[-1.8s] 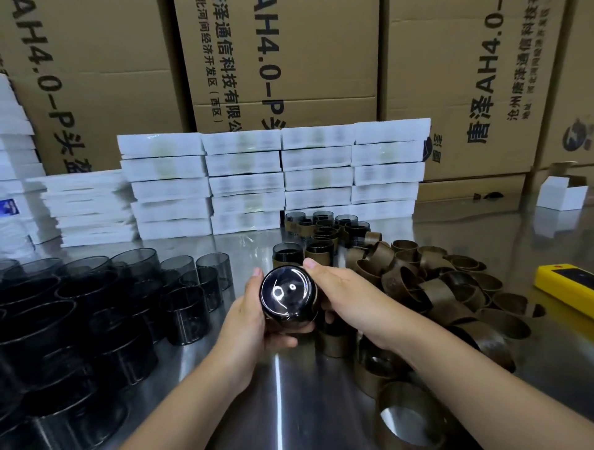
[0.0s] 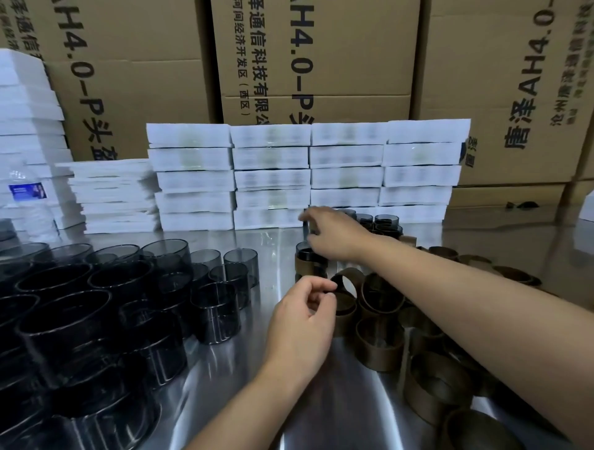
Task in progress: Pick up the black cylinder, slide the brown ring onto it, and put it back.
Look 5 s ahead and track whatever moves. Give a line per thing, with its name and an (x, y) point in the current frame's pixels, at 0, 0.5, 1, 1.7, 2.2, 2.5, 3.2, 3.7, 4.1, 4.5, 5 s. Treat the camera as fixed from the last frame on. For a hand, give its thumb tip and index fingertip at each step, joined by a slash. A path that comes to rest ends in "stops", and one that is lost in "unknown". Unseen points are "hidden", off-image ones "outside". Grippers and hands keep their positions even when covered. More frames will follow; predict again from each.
smoky black glass cylinder with brown ring: (314, 230) (345, 238) stops
smoky black glass cylinder: (215, 313) (216, 316) (290, 232) (285, 249) (315, 280) (292, 279) (313, 288) (321, 286) (331, 285) (342, 289) (334, 287)
brown ring: hidden hidden (347, 336) (347, 336) (347, 336) (345, 338) (376, 256) (375, 253) (378, 244) (357, 265) (344, 280)
right hand: (311, 236)/(298, 217) (241, 316)/(210, 297) (293, 230)/(308, 233) (297, 247)/(306, 251) (350, 284)/(354, 271) (340, 343)/(333, 337) (366, 259)/(376, 248) (377, 251)/(371, 253) (388, 233)/(365, 245) (368, 248)/(346, 265) (357, 266)/(351, 248)

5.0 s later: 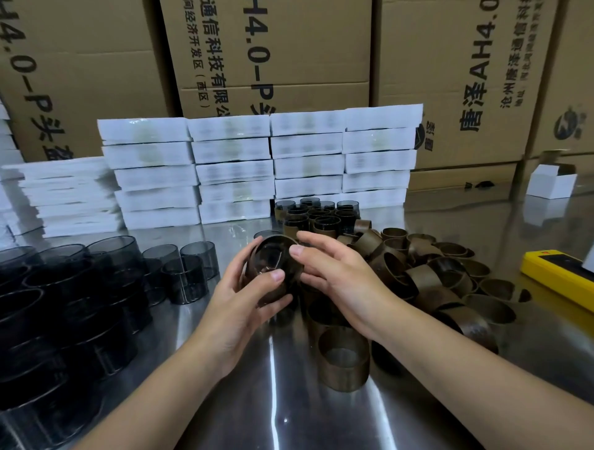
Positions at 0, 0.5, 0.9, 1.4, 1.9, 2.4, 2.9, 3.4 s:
smoky black glass cylinder: (270, 270) (273, 273) (279, 267) (296, 277) (291, 266) (288, 267) (279, 259) (282, 263)
brown ring: (277, 263) (276, 269) (281, 266) (297, 275) (291, 268) (288, 270) (281, 260) (289, 259)
left hand: (281, 280)/(273, 242) (274, 282)/(278, 246) (275, 277)/(281, 244) (292, 292)/(290, 244) (283, 271)/(283, 238) (276, 268)/(295, 249) (258, 249)/(267, 237) (261, 253)/(266, 235)
right hand: (290, 249)/(289, 233) (294, 254)/(292, 251) (299, 234)/(281, 252) (300, 253)/(289, 262) (308, 230)/(278, 252) (304, 232)/(270, 261) (300, 226)/(280, 262) (301, 251)/(300, 246)

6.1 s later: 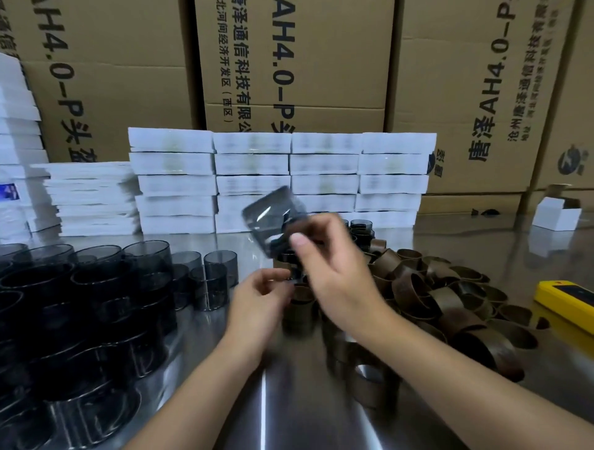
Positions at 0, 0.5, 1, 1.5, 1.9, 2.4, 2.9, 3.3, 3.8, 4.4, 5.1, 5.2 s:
smoky black glass cylinder: (276, 221) (297, 271) (263, 274) (270, 276) (275, 279) (299, 284) (298, 283) (294, 288) (294, 289) (294, 284) stops
brown ring: hidden hidden (339, 279) (330, 267) (336, 269) (309, 280) (307, 277) (310, 259) (307, 277) stops
left hand: (292, 287)/(290, 268) (324, 298)/(296, 252) (292, 274)/(269, 258) (301, 285)/(271, 256) (265, 258)/(278, 259) (282, 267)/(300, 263) (297, 267)/(289, 261) (296, 271)/(298, 262) (291, 270)/(297, 265) (289, 271)/(296, 263) (294, 289)/(291, 258) (294, 291)/(292, 257)
right hand: (289, 236)/(289, 231) (319, 265)/(320, 263) (323, 283)/(337, 256) (313, 279)/(327, 246) (308, 284)/(345, 252) (294, 306)/(310, 246) (297, 299)/(308, 236) (315, 285)/(303, 275) (313, 295)/(304, 257) (295, 301)/(315, 237) (318, 273)/(317, 252) (323, 272)/(319, 255)

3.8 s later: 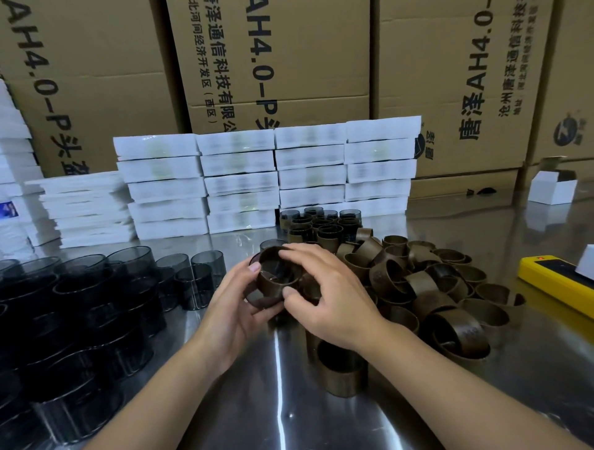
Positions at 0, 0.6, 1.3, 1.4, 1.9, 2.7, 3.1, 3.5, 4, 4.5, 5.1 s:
brown ring: (277, 271) (272, 271) (275, 270) (277, 270) (275, 276) (273, 279) (272, 286) (276, 287) (275, 288) (276, 290) (261, 277)
left hand: (262, 266)/(273, 260) (259, 267)/(272, 258) (267, 284)/(267, 254) (267, 286)/(267, 252) (274, 295)/(266, 256) (264, 261)/(285, 262) (244, 251)/(289, 265) (254, 257)/(290, 267) (251, 256)/(287, 267) (249, 257)/(287, 269) (238, 253)/(259, 257)
right hand: (281, 288)/(275, 252) (262, 295)/(282, 232) (291, 266)/(287, 246) (295, 265)/(288, 249) (302, 267)/(289, 255) (281, 252)/(275, 270) (283, 251)/(272, 276) (291, 244)/(283, 282) (291, 249)/(273, 272) (290, 253)/(272, 272) (300, 257)/(287, 255)

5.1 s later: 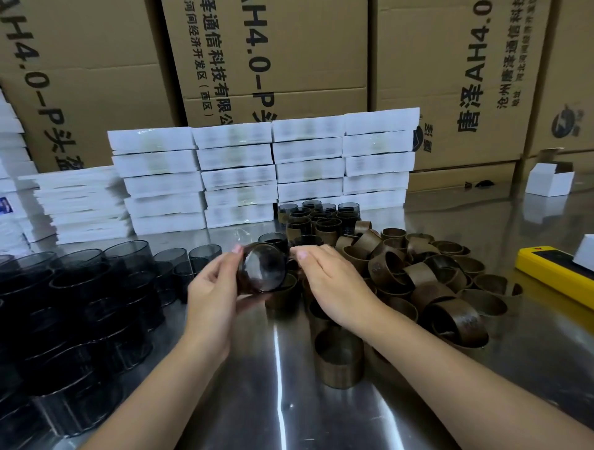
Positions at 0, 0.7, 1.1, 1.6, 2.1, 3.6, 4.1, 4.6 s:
smoky black glass cylinder: (261, 268) (242, 278) (243, 287) (258, 261) stops
brown ring: (260, 269) (246, 282) (246, 293) (260, 269) (260, 269) hidden hidden hidden
smoky black glass cylinder: (188, 279) (188, 279) (188, 279) (188, 279) (202, 285) (258, 289) (259, 279) (267, 285)
brown ring: hidden hidden (288, 295) (287, 295) (287, 296) (268, 257) (274, 258) (275, 263)
left hand: (237, 246)/(257, 249) (248, 276)/(245, 266) (251, 287)/(249, 270) (224, 286)/(219, 253) (230, 300)/(212, 262) (242, 254)/(265, 262) (253, 259)/(266, 256) (252, 250)/(280, 262)
right hand: (298, 249)/(286, 248) (286, 301)/(278, 284) (286, 296)/(283, 272) (285, 297)/(283, 282) (286, 298)/(287, 290) (279, 267)/(275, 269) (271, 264)/(274, 270) (271, 283)/(277, 247)

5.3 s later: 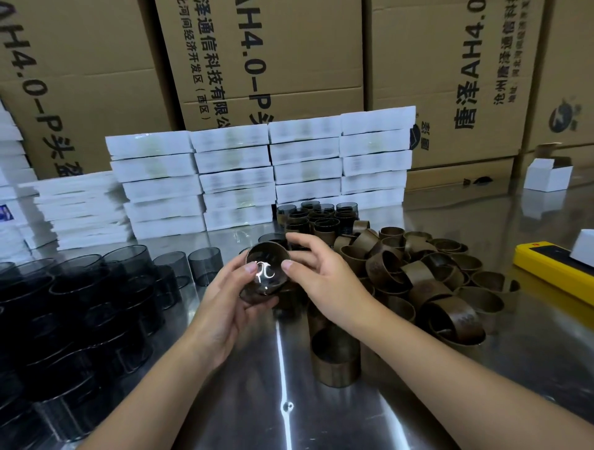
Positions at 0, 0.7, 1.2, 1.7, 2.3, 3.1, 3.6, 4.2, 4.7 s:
smoky black glass cylinder: (263, 276) (270, 277) (271, 277) (273, 272) (275, 268) (267, 291) (267, 291) (238, 288) (251, 288)
brown ring: (267, 266) (274, 274) (275, 274) (274, 271) (276, 271) (271, 292) (270, 292) (243, 292) (254, 293)
left hand: (258, 267)/(266, 255) (266, 284)/(264, 251) (269, 285)/(265, 252) (262, 272)/(278, 253) (258, 269)/(284, 253) (251, 255)/(282, 275) (253, 256)/(281, 272) (243, 277)/(239, 275) (253, 295)/(235, 290)
right hand: (278, 264)/(279, 235) (295, 260)/(280, 249) (296, 262)/(279, 251) (282, 241)/(275, 256) (289, 234)/(266, 255) (275, 251)/(275, 274) (275, 247)/(267, 264) (311, 242)/(306, 243) (310, 244)/(306, 244)

